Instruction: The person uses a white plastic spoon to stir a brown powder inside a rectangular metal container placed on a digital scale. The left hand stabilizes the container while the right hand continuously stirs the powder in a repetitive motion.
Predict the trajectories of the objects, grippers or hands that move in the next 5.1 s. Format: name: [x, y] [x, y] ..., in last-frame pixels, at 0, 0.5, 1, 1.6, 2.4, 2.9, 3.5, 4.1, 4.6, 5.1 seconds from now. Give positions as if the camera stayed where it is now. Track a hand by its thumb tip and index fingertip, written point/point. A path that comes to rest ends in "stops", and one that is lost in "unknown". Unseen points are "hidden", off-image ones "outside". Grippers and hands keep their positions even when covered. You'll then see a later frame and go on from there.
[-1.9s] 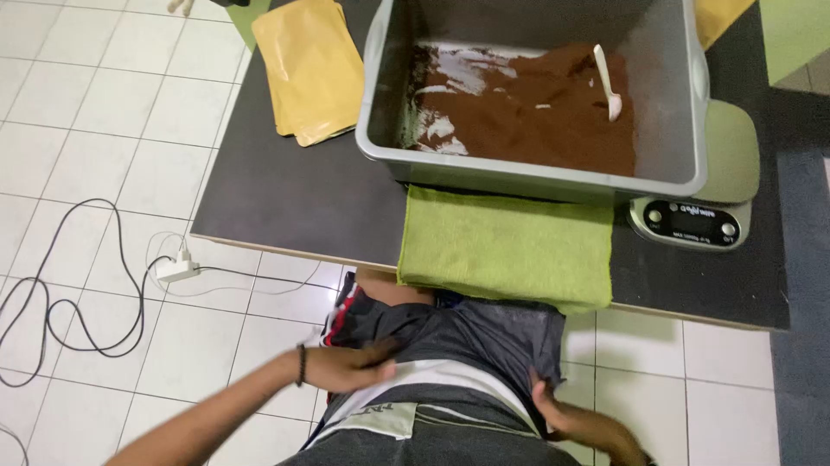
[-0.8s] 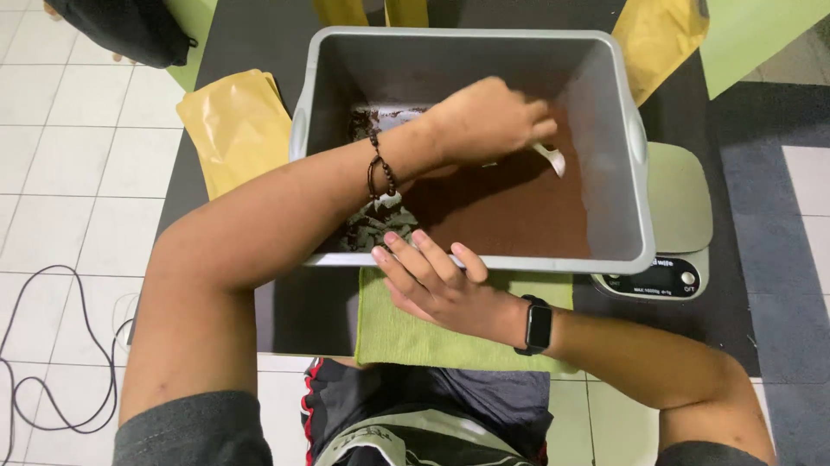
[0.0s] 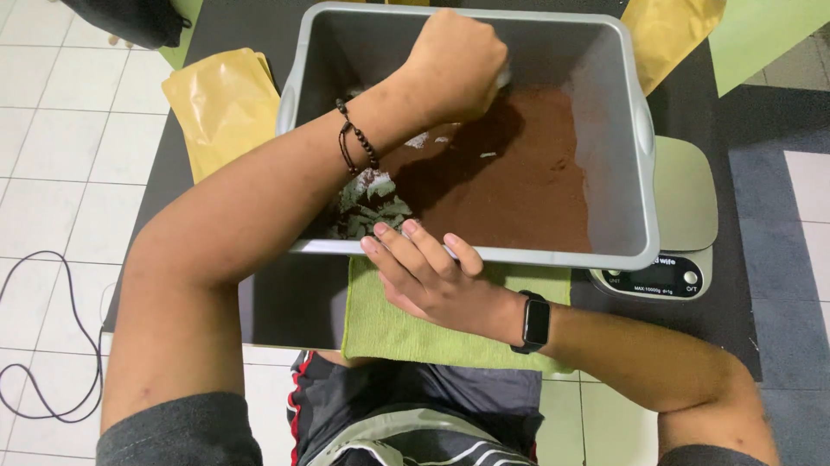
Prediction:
white plastic spoon: [503, 78] [515, 125] [526, 123] [558, 125] [551, 89] [536, 92] [564, 196] [548, 139] [552, 66] [548, 93]
left hand: [495, 76]/[472, 81] [515, 121]/[483, 101] [521, 128]/[497, 124] [550, 104]/[526, 104] [539, 76]/[517, 77] [519, 84]/[508, 85] [556, 187]/[535, 169] [540, 126]/[523, 118] [525, 61]/[520, 62] [525, 85]/[512, 93]

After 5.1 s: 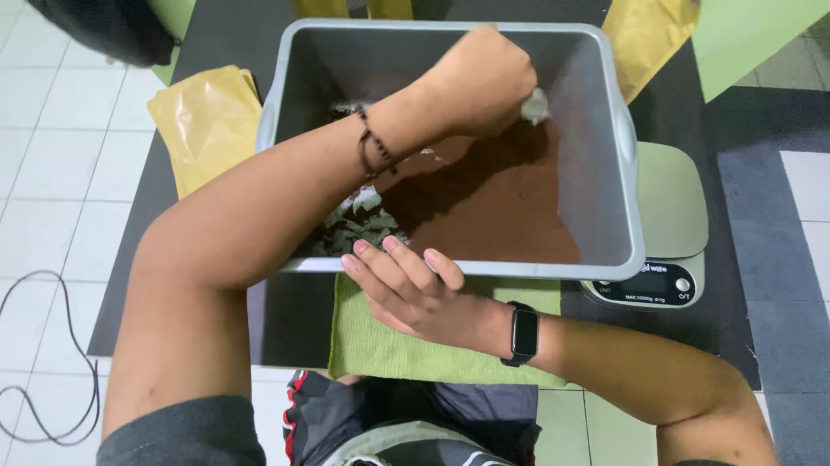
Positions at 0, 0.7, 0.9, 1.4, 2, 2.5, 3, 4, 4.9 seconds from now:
white plastic spoon: [533, 102] [498, 101] [488, 100] [456, 107] [442, 107] [497, 155] [531, 129] [539, 157] [520, 133]
left hand: [511, 95]/[498, 103] [490, 106]/[483, 111] [476, 105]/[471, 88] [471, 81]/[459, 69] [450, 77]/[441, 61] [491, 142]/[468, 149] [520, 123]/[497, 104] [526, 141]/[512, 145] [513, 137]/[483, 123]

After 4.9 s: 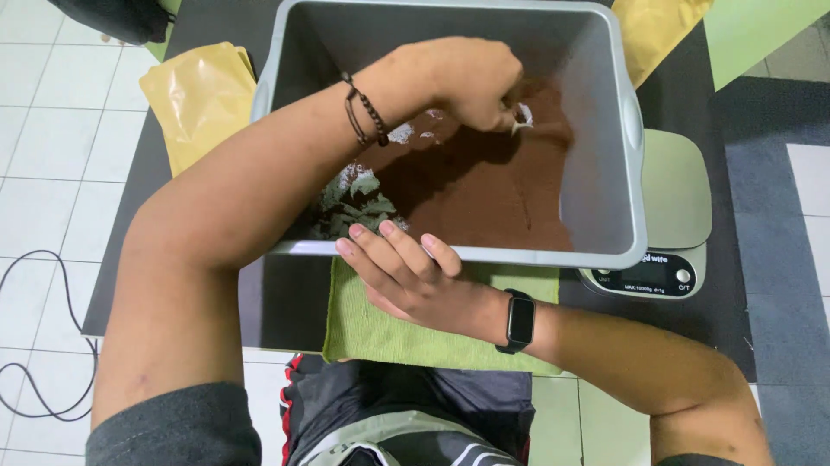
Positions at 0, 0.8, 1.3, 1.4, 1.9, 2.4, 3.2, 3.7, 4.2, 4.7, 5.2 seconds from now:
white plastic spoon: [519, 120] [547, 189] [539, 86] [531, 71] [543, 71] [515, 102] [532, 207] [536, 179] [537, 133] [545, 192] [544, 204]
left hand: [512, 124]/[481, 109] [537, 177]/[509, 159] [524, 75]/[505, 79] [509, 66]/[496, 77] [518, 64]/[512, 72] [504, 95]/[482, 75] [529, 208]/[515, 194] [528, 174]/[512, 138] [528, 120]/[556, 145] [533, 184]/[515, 158] [528, 191]/[515, 176]

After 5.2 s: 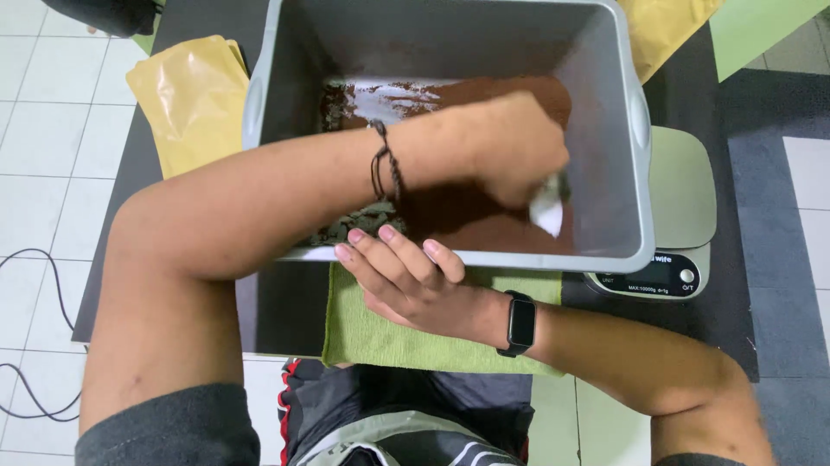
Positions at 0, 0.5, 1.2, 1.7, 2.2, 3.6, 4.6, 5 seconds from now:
white plastic spoon: [546, 203] [540, 151] [493, 184] [534, 172] [540, 186] [536, 96] [478, 183] [496, 165]
left hand: [530, 190]/[516, 174] [531, 144]/[512, 128] [474, 181]/[466, 163] [524, 155]/[509, 144] [531, 155]/[517, 158] [505, 74]/[499, 90] [464, 169]/[452, 144] [477, 158]/[474, 157]

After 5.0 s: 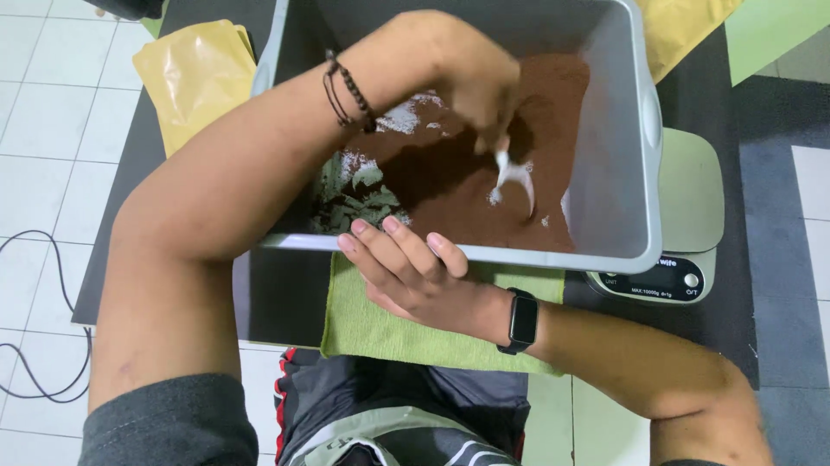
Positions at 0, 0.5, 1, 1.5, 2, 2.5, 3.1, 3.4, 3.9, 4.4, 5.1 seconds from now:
white plastic spoon: [504, 162] [527, 129] [552, 137] [547, 116] [549, 109] [551, 71] [547, 67] [545, 67] [528, 57] [515, 49] [520, 51]
left hand: [486, 153]/[483, 152] [524, 111]/[498, 89] [545, 122]/[524, 111] [539, 102]/[518, 93] [534, 79]/[518, 86] [518, 52]/[516, 64] [518, 62]/[507, 78] [514, 61]/[507, 80] [508, 48]/[495, 47] [492, 36]/[482, 39] [474, 78]/[465, 78]
right hand: [370, 271]/[346, 237] [370, 270]/[345, 237] [372, 272]/[344, 238] [367, 270]/[347, 238] [368, 268]/[345, 237] [364, 272]/[344, 239] [364, 275]/[345, 237] [447, 263]/[450, 219] [450, 283]/[447, 196] [433, 275]/[378, 228] [375, 262]/[388, 219]

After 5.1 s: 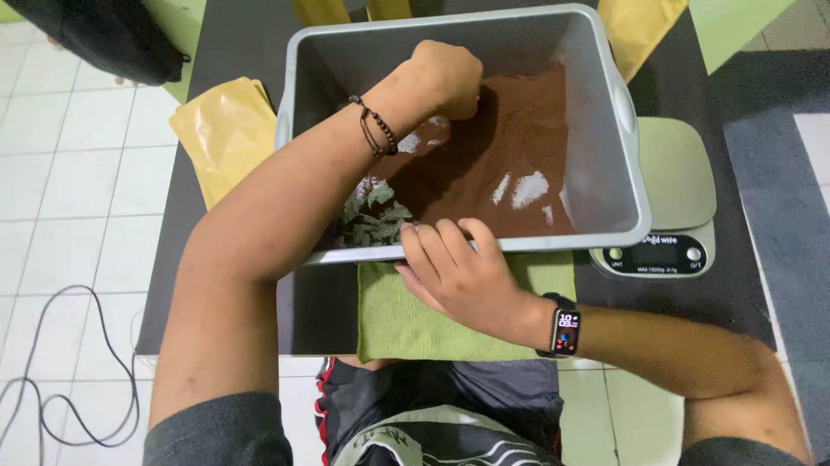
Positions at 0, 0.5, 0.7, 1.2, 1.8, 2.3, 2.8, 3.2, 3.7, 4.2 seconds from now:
white plastic spoon: [506, 65] [509, 66] [526, 69] [528, 69] [544, 48] [533, 64] [528, 37] [528, 41] [552, 76] [538, 67]
left hand: [467, 94]/[459, 94] [496, 63]/[476, 67] [518, 64]/[487, 61] [506, 71]/[491, 67] [541, 40]/[514, 46] [518, 53]/[522, 41] [500, 29]/[511, 26] [504, 28]/[510, 23] [549, 81]/[524, 55] [536, 60]/[519, 41]

